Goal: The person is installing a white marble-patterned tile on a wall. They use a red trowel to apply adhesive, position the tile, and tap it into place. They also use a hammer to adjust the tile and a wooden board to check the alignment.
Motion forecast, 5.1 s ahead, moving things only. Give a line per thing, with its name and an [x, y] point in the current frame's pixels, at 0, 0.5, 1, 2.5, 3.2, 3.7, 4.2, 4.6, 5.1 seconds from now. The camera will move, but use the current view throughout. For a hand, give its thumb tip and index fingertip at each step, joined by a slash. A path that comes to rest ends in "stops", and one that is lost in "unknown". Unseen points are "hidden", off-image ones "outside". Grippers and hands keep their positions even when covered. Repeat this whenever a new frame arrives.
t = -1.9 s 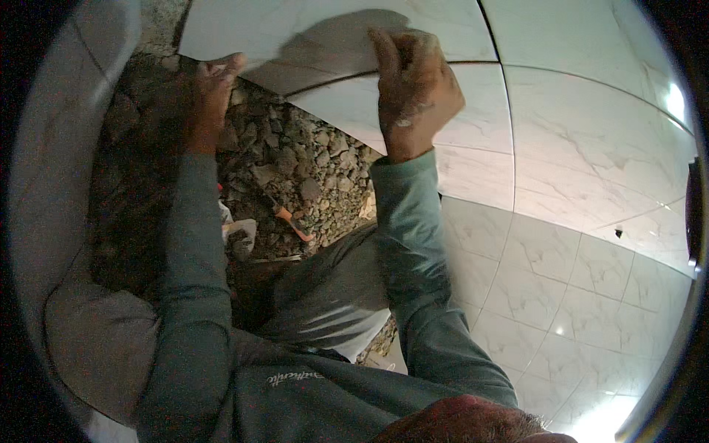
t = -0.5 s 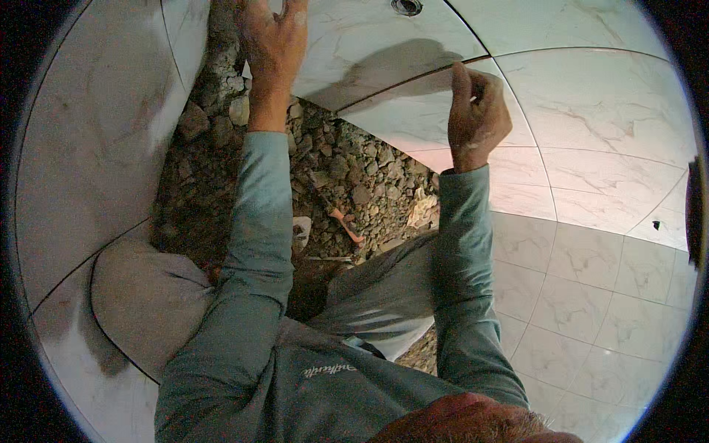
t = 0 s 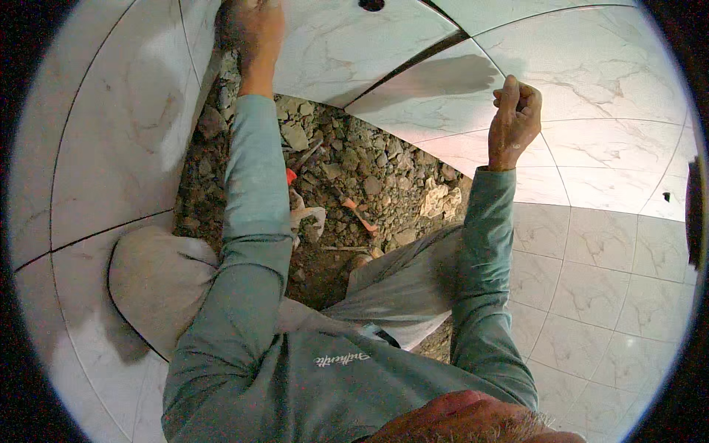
white marble-patterned tile with a round hole: [349, 39] [292, 116] [260, 168] [316, 179] stops
left hand: outside [165, 116]/[218, 96] [180, 135]/[202, 113] [367, 4]/outside outside outside outside outside outside/[344, 1]
right hand: [512, 78]/[508, 87] [419, 26]/[391, 30] outside [321, 59]/[311, 61] [330, 63]/[330, 53] [326, 35]/[351, 13] [314, 27]/[341, 12] [336, 102]/[335, 95] [381, 151]/[381, 151]

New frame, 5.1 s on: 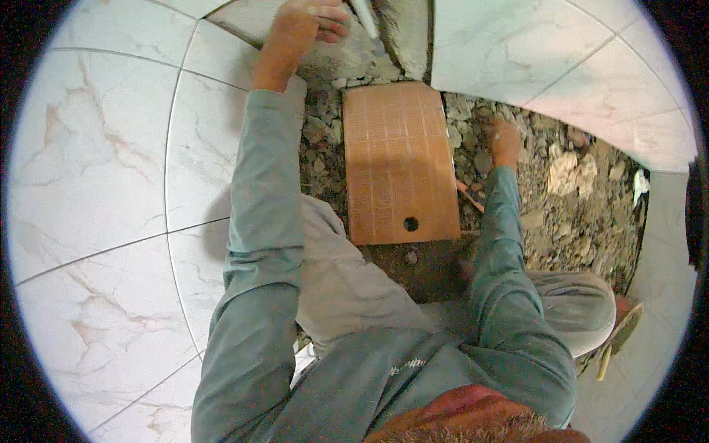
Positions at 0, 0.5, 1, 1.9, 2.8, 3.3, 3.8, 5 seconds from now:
white marble-patterned tile with a round hole: [399, 161] [399, 161] [377, 166] [333, 83] [356, 38] [375, 33] [368, 33] [382, 23]
left hand: outside/[337, 3] [322, 57]/[323, 54] [285, 43]/[281, 41] [249, 57]/[258, 43] [372, 79]/[389, 86] [373, 75]/[377, 74] [363, 73]/[372, 86] [370, 74]/[380, 82]
right hand: [494, 121]/[497, 120] [460, 140]/[459, 130] [438, 242]/[407, 223] [409, 82]/[389, 55] outside outside outside outside

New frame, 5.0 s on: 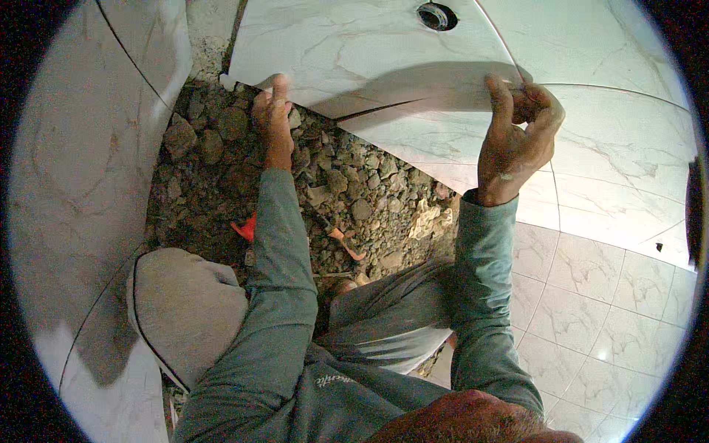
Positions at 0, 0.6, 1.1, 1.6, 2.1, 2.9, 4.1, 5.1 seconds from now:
white marble-patterned tile with a round hole: [371, 50] [365, 50] [365, 48] [361, 52] [361, 52] [359, 54] [347, 81] [435, 224]
left hand: [281, 81]/[280, 92] [279, 83]/[279, 98] [280, 80]/[278, 102] [284, 80]/[276, 102] [285, 79]/[281, 102] [283, 80]/[274, 107] [258, 90]/[267, 89] [368, 19]/[355, 11]
right hand: [495, 81]/[522, 88] [492, 77]/[520, 87] [495, 77]/[522, 90] [500, 75]/[525, 90] [500, 73]/[526, 91] [500, 74]/[526, 90] [433, 115]/[481, 90] [492, 231]/[489, 222]

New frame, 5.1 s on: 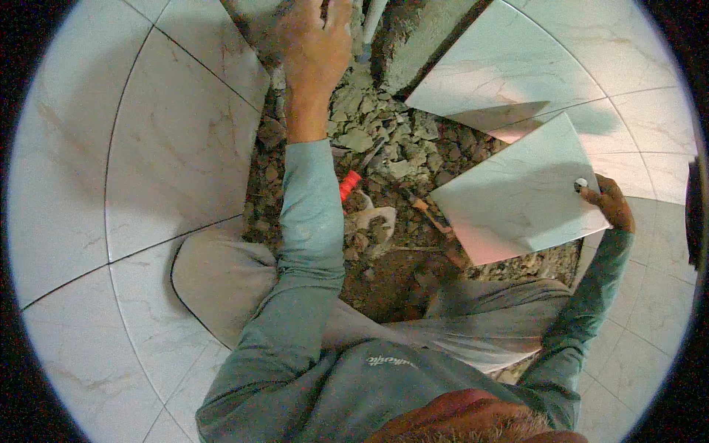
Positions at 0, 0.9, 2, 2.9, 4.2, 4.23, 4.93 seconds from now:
white marble-patterned tile with a round hole: [523, 190] [487, 213] [500, 208] stops
left hand: outside [371, 3]/outside outside outside outside outside outside
right hand: [585, 192]/[582, 184] [540, 204]/[542, 204] [356, 75]/[355, 64] [371, 33]/outside [403, 132]/[413, 123] [399, 132]/[409, 121] [427, 62]/[433, 56]

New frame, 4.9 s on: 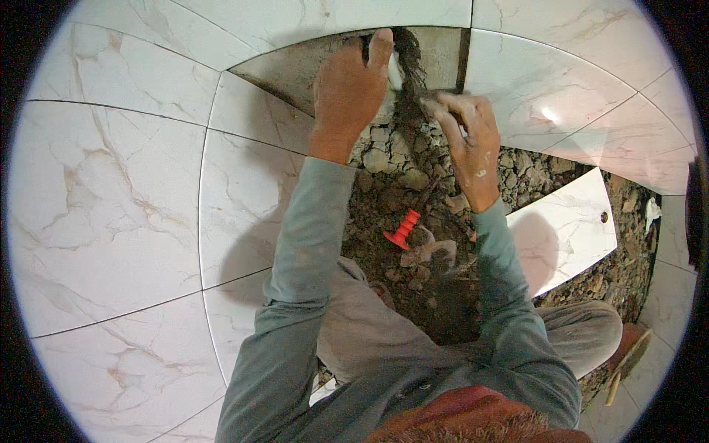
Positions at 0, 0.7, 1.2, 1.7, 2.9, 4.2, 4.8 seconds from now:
chisel with red handle and hand guard: [409, 223] [409, 223] [409, 223] [409, 223] [408, 213] [396, 167] [420, 151]
claw hammer with orange handle: hidden hidden hidden [500, 262] [484, 239] [561, 249] [548, 246]
left hand: [388, 55]/[365, 55] [388, 42]/[371, 61] [390, 48]/[373, 54] [372, 48]/[368, 41] [417, 218]/[410, 207] [432, 108]/[446, 112] [441, 113]/[450, 120]
right hand: [443, 112]/[449, 103] [407, 60]/[409, 39] [410, 82]/[413, 76] [434, 161]/[438, 145] [475, 238]/[479, 221] [559, 253]/[534, 238] [543, 252]/[518, 248]

